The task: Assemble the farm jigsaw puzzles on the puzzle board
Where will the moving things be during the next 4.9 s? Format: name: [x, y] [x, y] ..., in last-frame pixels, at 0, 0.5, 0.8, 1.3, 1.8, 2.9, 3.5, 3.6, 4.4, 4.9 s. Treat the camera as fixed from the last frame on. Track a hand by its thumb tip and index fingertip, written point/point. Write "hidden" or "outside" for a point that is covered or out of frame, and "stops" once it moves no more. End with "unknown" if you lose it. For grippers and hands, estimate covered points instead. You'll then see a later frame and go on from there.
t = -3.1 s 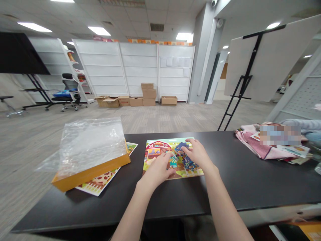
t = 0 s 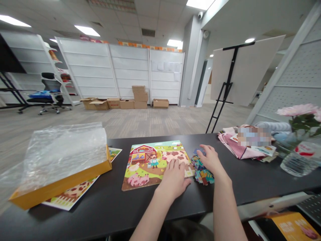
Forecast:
farm picture puzzle board: [158, 164] [155, 164] [152, 164] [152, 164] [150, 165] stops
dark blue corner jigsaw piece: hidden hidden hidden hidden [198, 152] [201, 152] [202, 147] [191, 148] [161, 166] [162, 168]
left hand: [190, 180]/[187, 165] [179, 178]/[178, 166] [173, 183]/[174, 171] [128, 163]/[126, 161] [125, 163]/[123, 164] [124, 165]/[122, 166] [124, 164]/[123, 164] [130, 162]/[130, 161] [157, 169]/[158, 161] [158, 173]/[159, 163]
right hand: [199, 151]/[199, 146] [194, 156]/[193, 150] [183, 157]/[182, 154] [175, 159]/[178, 156] [176, 157]/[180, 155] [199, 153]/[204, 151] [203, 147]/[204, 148] [192, 148]/[193, 147] [165, 157]/[164, 157] [166, 160]/[165, 158]

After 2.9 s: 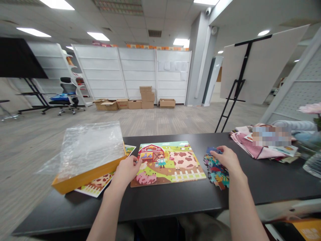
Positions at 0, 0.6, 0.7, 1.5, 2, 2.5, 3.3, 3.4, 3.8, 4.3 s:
dark blue corner jigsaw piece: [213, 151] [214, 145] [205, 146] [176, 163] [177, 164] [172, 166] [170, 159] [170, 159] [168, 160] [145, 146]
left hand: [140, 160]/[138, 162] [140, 160]/[139, 160] [146, 158]/[146, 157] [172, 165]/[173, 158] [174, 168]/[173, 159] [171, 163]/[171, 155] [168, 157]/[166, 156] [167, 157]/[166, 156] [167, 166]/[168, 158] [143, 149]/[144, 144]
right hand: [211, 151]/[216, 150] [216, 145]/[217, 146] [206, 146]/[206, 145] [180, 154]/[177, 155] [181, 157]/[179, 155] [178, 172]/[174, 164] [174, 158]/[175, 160] [174, 158]/[174, 159] [170, 159]/[173, 161] [170, 158]/[170, 159]

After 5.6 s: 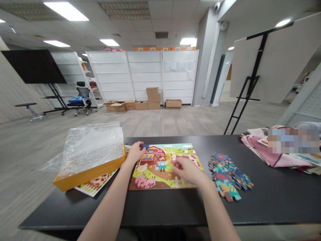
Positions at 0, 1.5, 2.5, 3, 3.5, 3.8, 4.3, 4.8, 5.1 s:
handful of jigsaw pieces: hidden hidden hidden [219, 163] [187, 159] [173, 166] [171, 161] [175, 164] [177, 162]
left hand: [144, 148]/[144, 144] [143, 147]/[145, 143] [243, 199]/[225, 178] [231, 189]/[225, 171] [192, 166]/[189, 152] [179, 174]/[179, 159] [171, 168]/[170, 153] [177, 172]/[174, 157] [177, 171]/[172, 161]
right hand: [174, 169]/[176, 170] [201, 149]/[199, 150] [230, 158]/[230, 160] [230, 158]/[229, 160] [201, 156]/[198, 156] [176, 168]/[174, 165] [173, 157]/[176, 164] [177, 157]/[180, 160] [177, 156]/[179, 158]

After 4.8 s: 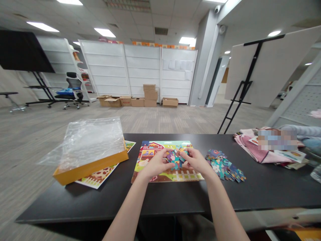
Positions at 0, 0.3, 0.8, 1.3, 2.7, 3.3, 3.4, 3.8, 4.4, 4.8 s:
handful of jigsaw pieces: [176, 159] [178, 157] [177, 161] [190, 147] [187, 148] [185, 152] [183, 153] [177, 156] [175, 157] [176, 159]
teal jigsaw piece: hidden hidden hidden [173, 159] [165, 160] [165, 160] [167, 161] hidden hidden hidden
left hand: [179, 166]/[175, 152] [178, 165]/[173, 156] [179, 162]/[174, 158] [173, 163]/[174, 153] [165, 161]/[162, 164] [165, 159]/[162, 160] [170, 157]/[167, 157] [179, 159]/[174, 148] [176, 161]/[171, 151] [175, 164]/[172, 153]
right hand: [178, 152]/[180, 155] [179, 152]/[180, 153] [178, 153]/[179, 155] [190, 144]/[189, 146] [188, 144]/[187, 146] [185, 148]/[185, 150] [184, 148]/[184, 150] [177, 151]/[176, 154] [181, 150]/[181, 153] [182, 151]/[182, 153]

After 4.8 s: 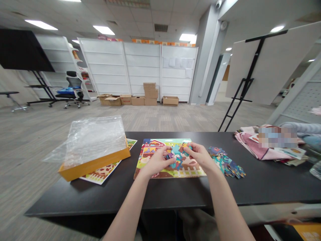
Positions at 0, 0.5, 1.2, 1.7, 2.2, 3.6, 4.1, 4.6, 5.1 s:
handful of jigsaw pieces: [177, 156] [178, 159] [179, 160] [192, 153] [181, 160] [180, 169] [179, 171] stops
red and blue jigsaw piece: hidden hidden hidden hidden [164, 154] [164, 155] [171, 156] [180, 154] [179, 160]
left hand: [177, 161]/[173, 150] [175, 159]/[171, 157] [178, 160]/[174, 160] [173, 157]/[172, 153] [164, 151]/[162, 144] [165, 150]/[163, 147] [172, 149]/[166, 149] [164, 153]/[161, 151] [165, 155]/[164, 157]
right hand: [183, 148]/[183, 150] [190, 153]/[193, 153] [190, 149]/[190, 149] [187, 150]/[188, 144] [180, 160]/[184, 159] [183, 179]/[181, 168] [175, 159]/[177, 154] [182, 152]/[180, 149] [178, 152]/[179, 152]

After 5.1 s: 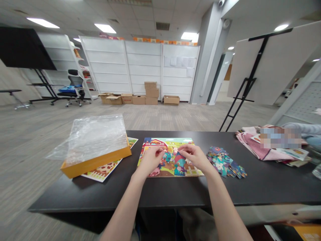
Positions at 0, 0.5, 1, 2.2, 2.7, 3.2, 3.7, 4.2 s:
red and blue jigsaw piece: [180, 159] [174, 156] [177, 158] [170, 153] [162, 155] [142, 157] [145, 155] [146, 153]
left hand: [166, 153]/[165, 156] [163, 162]/[161, 155] [163, 158]/[159, 154] [172, 148]/[167, 144] [161, 150]/[156, 142] [144, 153]/[143, 146] [145, 151]/[145, 146] [149, 153]/[144, 151]
right hand: [179, 151]/[180, 151] [173, 148]/[175, 151] [174, 154]/[175, 147] [172, 155]/[174, 156] [169, 158]/[171, 158] stops

